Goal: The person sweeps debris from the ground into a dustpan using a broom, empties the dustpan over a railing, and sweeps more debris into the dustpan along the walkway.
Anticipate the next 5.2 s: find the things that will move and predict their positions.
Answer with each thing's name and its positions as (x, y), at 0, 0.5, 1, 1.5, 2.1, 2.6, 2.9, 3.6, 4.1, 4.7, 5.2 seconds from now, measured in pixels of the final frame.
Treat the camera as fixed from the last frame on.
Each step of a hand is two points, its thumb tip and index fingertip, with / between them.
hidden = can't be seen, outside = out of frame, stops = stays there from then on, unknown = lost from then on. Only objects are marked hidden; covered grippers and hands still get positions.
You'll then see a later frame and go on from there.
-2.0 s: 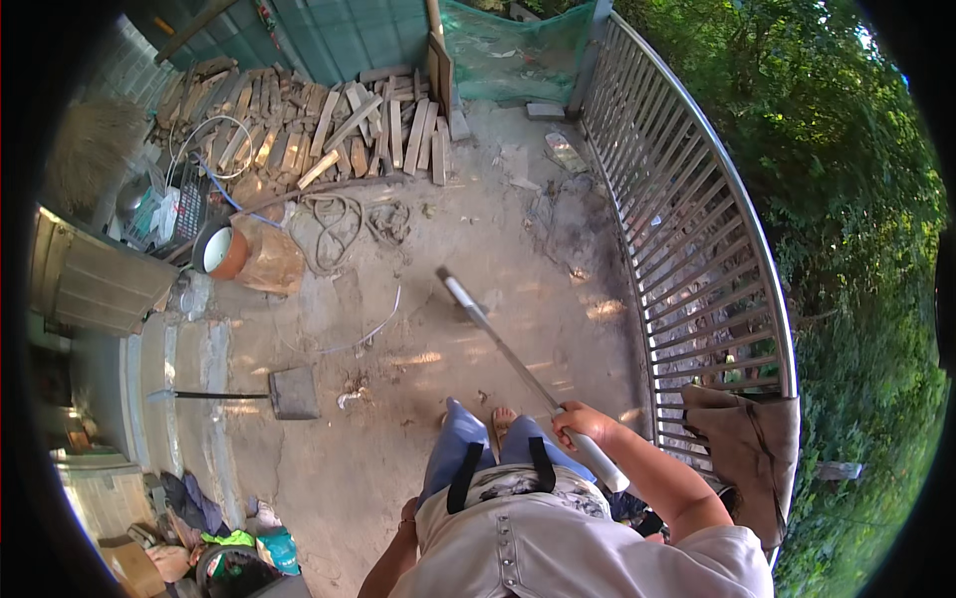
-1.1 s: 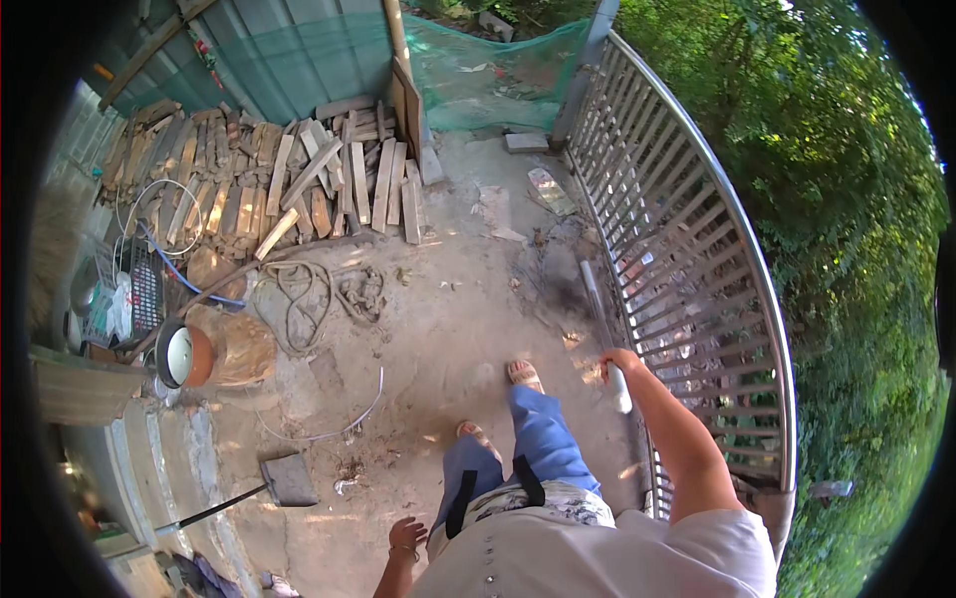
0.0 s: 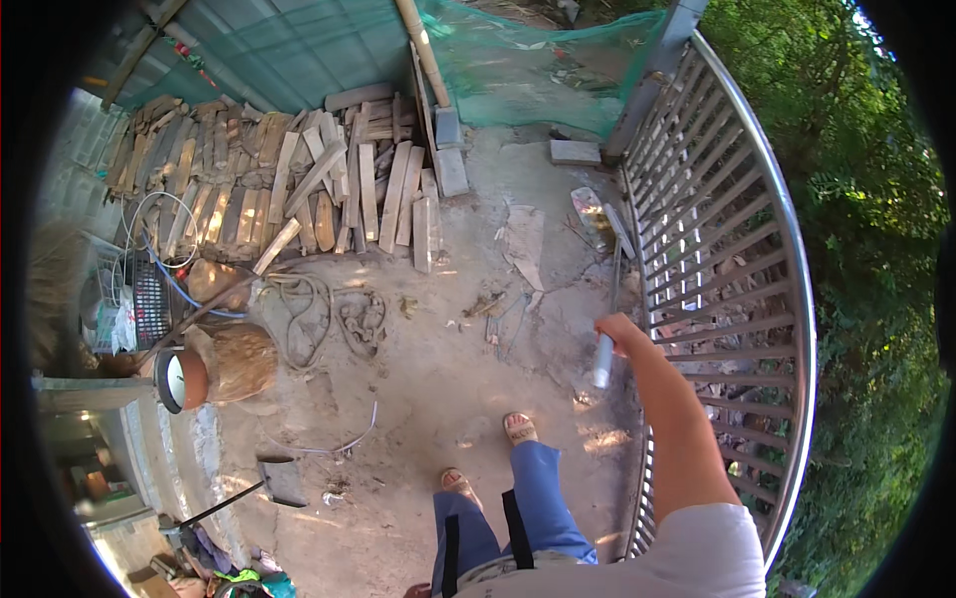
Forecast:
broom with metal handle: (617, 277) (557, 380) (555, 347) (508, 447) (421, 489) (480, 505) (482, 519) outside (358, 587) (374, 531) (374, 526)
blue wire clothes hanger: (505, 324) (505, 324) (505, 324) (505, 324) (505, 324) (505, 324) (505, 324) (505, 324) (505, 324) (505, 324) (361, 421)
clump of dry leaves and scraps: hidden hidden hidden hidden hidden (381, 516) (381, 516) (381, 516) (381, 516) (381, 516) (312, 441)
left hand: (427, 586)/(431, 581) (448, 561)/(448, 553) (469, 578)/(466, 572) (484, 569)/(483, 563) (507, 597)/(505, 594) (485, 596)/(484, 590) outside outside outside outside outside
right hand: (593, 345)/(593, 339) (597, 444)/(599, 442) (581, 417)/(586, 418) (592, 478)/(595, 474) (469, 518)/(474, 519) (559, 543)/(566, 543) (497, 533)/(503, 536) outside (401, 544)/(410, 545) (416, 428)/(418, 428) (368, 430)/(370, 428)

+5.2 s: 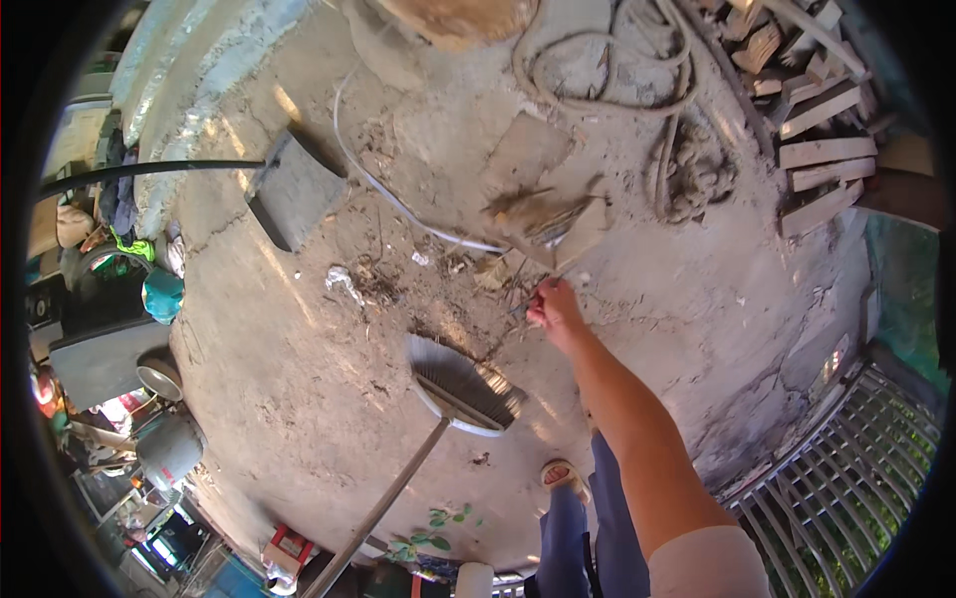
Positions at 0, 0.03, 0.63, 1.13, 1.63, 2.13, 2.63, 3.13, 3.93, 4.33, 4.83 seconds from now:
broom with metal handle: (415, 463) (414, 464) (360, 589) outside hidden outside outside hidden hidden hidden hidden
clump of dry leaves and scraps: (500, 254) (505, 246) (477, 289) stops
right hand: (542, 287)/(542, 286) (534, 281)/(535, 280) (661, 465)/(656, 460) unknown

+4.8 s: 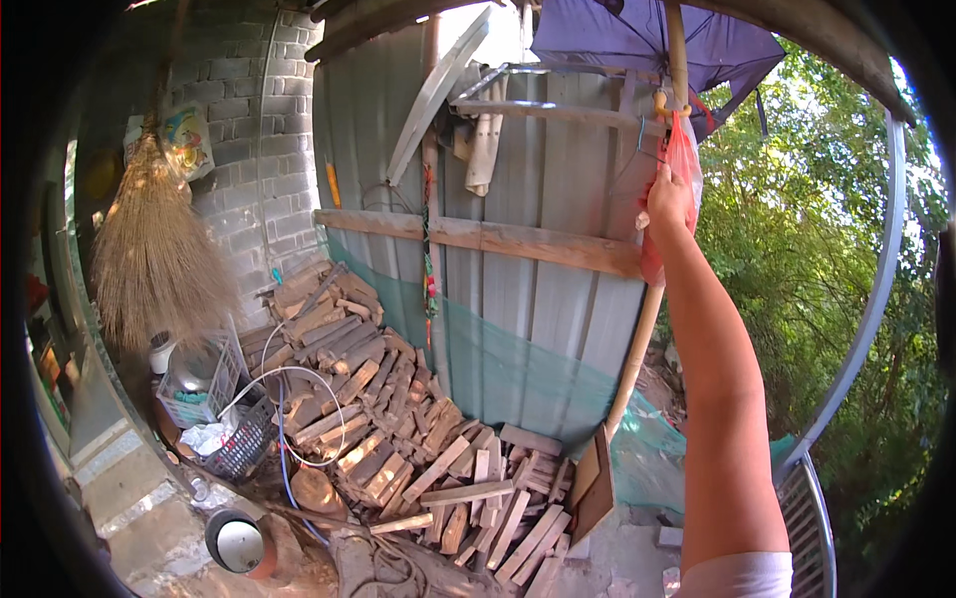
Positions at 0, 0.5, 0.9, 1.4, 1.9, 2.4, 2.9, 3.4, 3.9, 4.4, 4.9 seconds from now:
right hand: (665, 163)/(656, 171) outside outside outside outside outside outside outside outside outside unknown

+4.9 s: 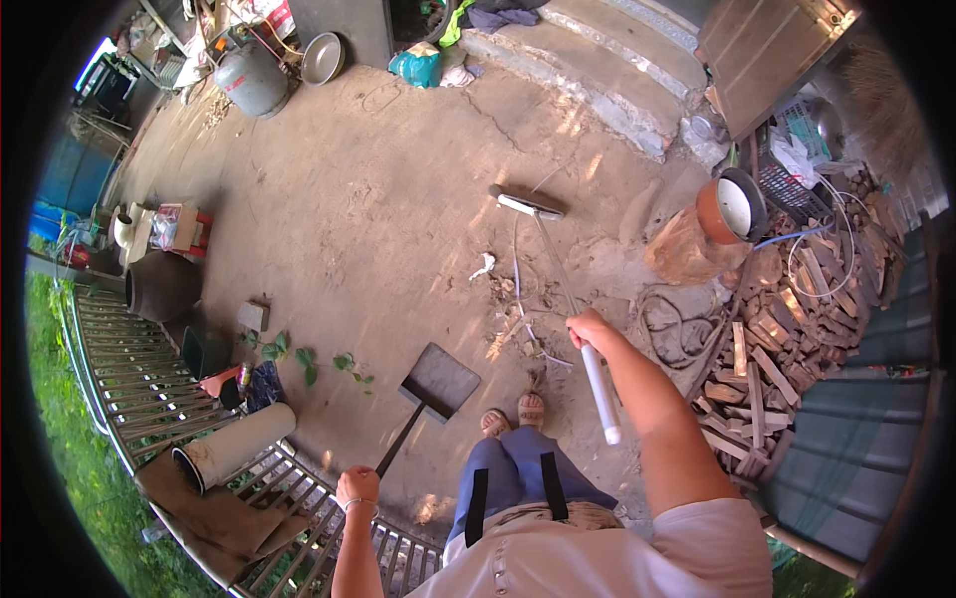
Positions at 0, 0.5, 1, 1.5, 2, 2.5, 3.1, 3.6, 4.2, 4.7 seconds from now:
broom with metal handle: (565, 287) (606, 372) (629, 363) (641, 418) (615, 451) (587, 449) (585, 408) (521, 455) (507, 463) (535, 467)
long-handled gray dustpan: (439, 381) (440, 383) (446, 383) (458, 375) (462, 376) (461, 379) (458, 381) (459, 381) (456, 383) (449, 391)
thin white cable: (518, 284) (518, 284) (518, 284) (518, 284) (518, 284) (518, 284) (518, 284) (518, 284) (518, 284) (404, 401)
clump of dry leaves and scraps: (523, 326) (523, 326) (523, 326) (523, 326) (523, 326) (523, 326) (523, 326) (523, 326) (523, 326) (431, 447)
left hand: (368, 475)/(370, 472) (381, 459)/(377, 465) (406, 452)/(394, 457) (390, 451)/(384, 455) (395, 460)/(389, 466) (396, 464)/(391, 468) (398, 465)/(395, 468) (403, 463)/(401, 463) (424, 469)/(411, 449) (361, 437)/(364, 444)
right hand: (565, 326)/(571, 337) (660, 431)/(665, 431) (627, 426)/(629, 432) (636, 477)/(640, 481) (614, 500)/(618, 508) (562, 478)/(564, 487) (588, 456)/(592, 465) (537, 502)/(540, 507) (546, 524)/(551, 524) (592, 495)/(600, 494)

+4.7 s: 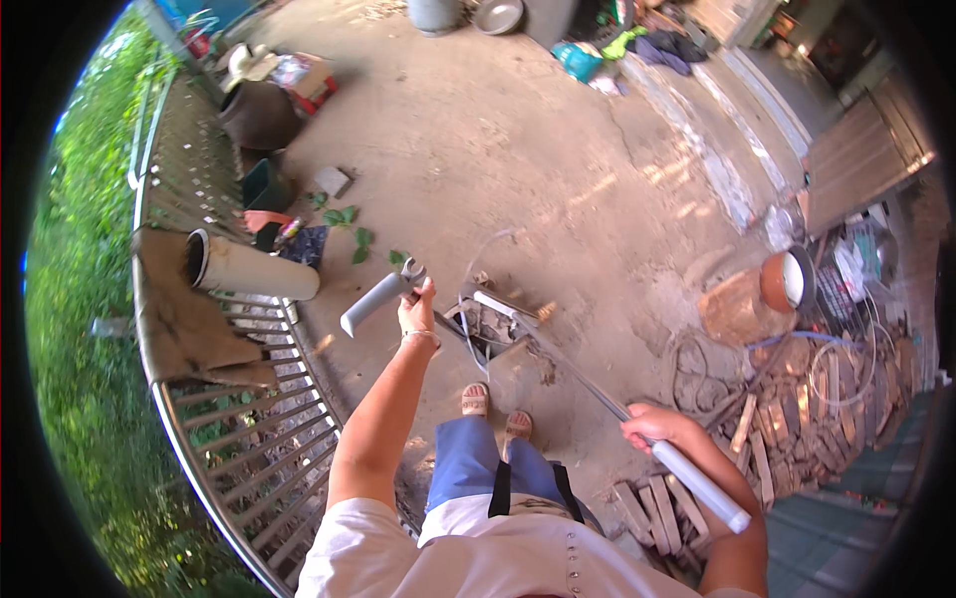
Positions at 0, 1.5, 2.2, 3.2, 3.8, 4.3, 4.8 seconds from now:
broom with metal handle: (583, 381) (167, 545) (145, 487) (254, 292) (647, 407) (648, 460) (638, 516)
long-handled gray dustpan: (484, 329) hidden hidden (165, 596) (287, 552) (529, 390) (544, 381)
right hand: (625, 432)/(632, 434) (222, 566)/(221, 553) (217, 531)/(208, 513) (385, 486)/(382, 463) (638, 445)/(642, 451) (625, 464)/(628, 468) (625, 565)/(624, 566)

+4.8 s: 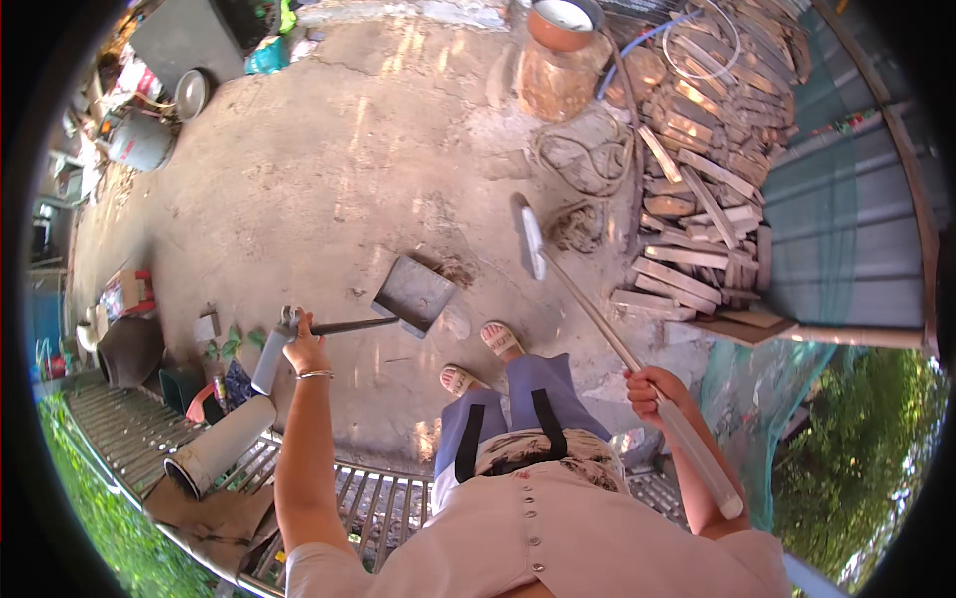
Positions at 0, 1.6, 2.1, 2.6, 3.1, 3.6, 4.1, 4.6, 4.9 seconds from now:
broom with metal handle: (597, 320) (548, 354) (441, 325) (480, 258) (476, 284) (454, 145) (486, 194) (459, 295) (437, 348)
long-handled gray dustpan: (414, 295) (366, 330) (335, 337) (351, 321) (352, 326) (361, 311) (351, 319) (346, 337) (343, 355)
left hand: (299, 311)/(299, 313) (353, 418)/(344, 416) (276, 447)/(290, 436) (332, 418)/(320, 416) (334, 417)/(320, 414) (351, 441)/(337, 438) (340, 426)/(325, 423) stops
right hand: (636, 373)/(635, 375) (547, 359)/(550, 361) (463, 338)/(477, 337) (503, 319)/(509, 322) (518, 309)/(532, 304) (480, 191)/(481, 194) (574, 228)/(573, 224) (520, 351)/(526, 347) (519, 371)/(519, 369)

